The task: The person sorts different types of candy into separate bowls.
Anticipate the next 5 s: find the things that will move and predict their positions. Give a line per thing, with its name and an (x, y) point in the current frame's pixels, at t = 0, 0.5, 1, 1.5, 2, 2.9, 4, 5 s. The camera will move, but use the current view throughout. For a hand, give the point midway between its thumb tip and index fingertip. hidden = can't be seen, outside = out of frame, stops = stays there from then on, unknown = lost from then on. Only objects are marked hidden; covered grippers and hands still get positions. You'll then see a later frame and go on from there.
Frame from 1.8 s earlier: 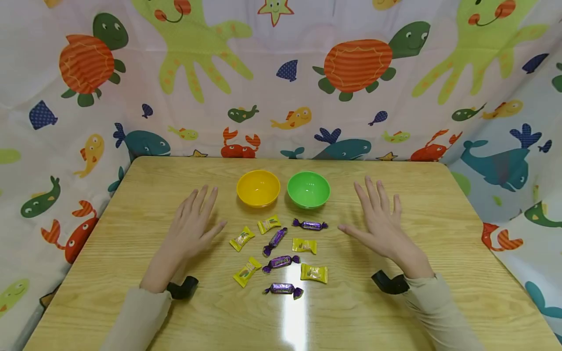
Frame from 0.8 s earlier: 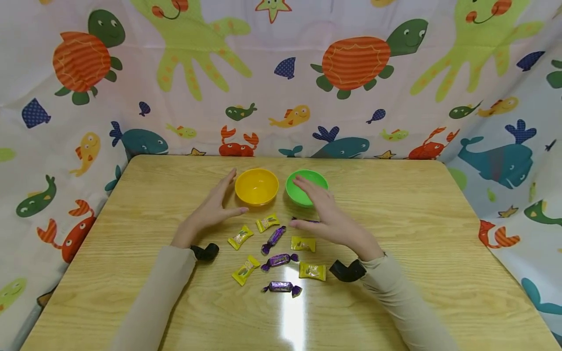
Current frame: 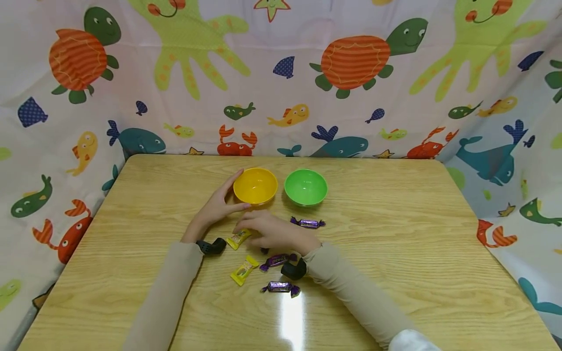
yellow wrapped candy: (239, 238) (241, 241) (244, 243) (244, 243) (246, 223) (252, 185) (254, 194) (254, 194)
right hand: (244, 238) (244, 244) (247, 244) (249, 241) (253, 222) (255, 185) (255, 186) (269, 219)

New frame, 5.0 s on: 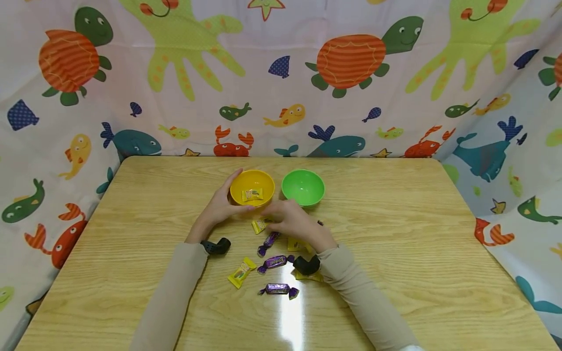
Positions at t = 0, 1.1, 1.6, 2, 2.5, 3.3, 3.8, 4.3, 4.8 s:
yellow wrapped candy: (261, 225) (262, 225) (258, 199) (252, 194) stops
right hand: (266, 220) (264, 223) (261, 200) (254, 194) (253, 199) (247, 200) (240, 248) (239, 273) (240, 275)

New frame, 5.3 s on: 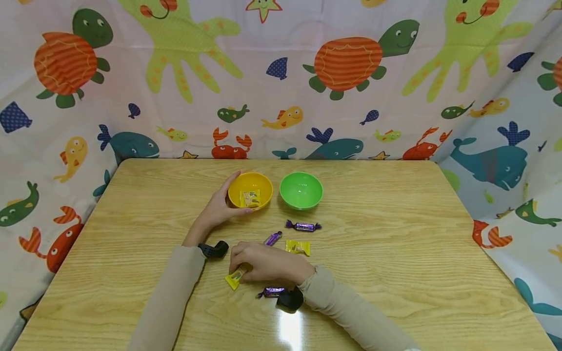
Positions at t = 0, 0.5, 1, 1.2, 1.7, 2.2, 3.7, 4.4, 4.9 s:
yellow wrapped candy: (238, 276) (233, 268) (236, 230) (237, 210) (247, 192) stops
right hand: (238, 277) (233, 269) (236, 231) (237, 213) (247, 192) (249, 191) (297, 237) (298, 247) (294, 242)

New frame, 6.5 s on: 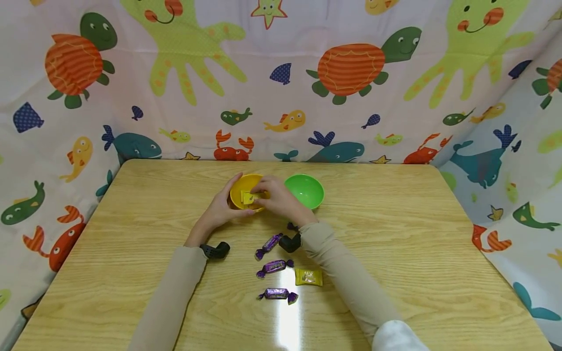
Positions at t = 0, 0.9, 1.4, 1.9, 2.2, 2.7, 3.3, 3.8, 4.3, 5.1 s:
yellow wrapped candy: (308, 277) (308, 277) (308, 277) (308, 277) (308, 277) (308, 277) (308, 277) (308, 277) (307, 276) (293, 235)
right hand: (255, 197) (253, 202) (253, 199) (273, 194) (291, 204) (309, 243) (311, 278) (311, 276) (310, 276) (295, 236)

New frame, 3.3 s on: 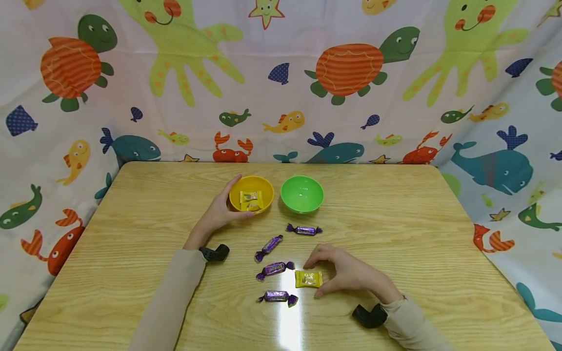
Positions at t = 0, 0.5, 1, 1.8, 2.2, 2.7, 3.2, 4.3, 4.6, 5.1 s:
yellow wrapped candy: (308, 279) (308, 279) (307, 278) (292, 236) (268, 199) (250, 196) stops
right hand: (311, 280) (311, 278) (310, 278) (295, 237) (272, 201) (253, 196) (252, 196) (277, 233) (273, 241) (272, 246)

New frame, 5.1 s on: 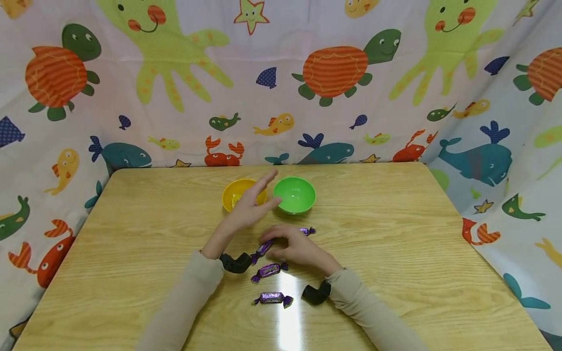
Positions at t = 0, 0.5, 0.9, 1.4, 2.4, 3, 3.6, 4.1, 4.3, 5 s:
purple twist-wrapped candy: (264, 249) (267, 251) (271, 254) (278, 254) (295, 214) (294, 197) (291, 202) stops
left hand: (281, 183) (292, 191) (292, 191) (289, 192) stops
right hand: (266, 248) (271, 249) (275, 251) (279, 255) (300, 214) (298, 196) (298, 200) (296, 196) (303, 196) (307, 224)

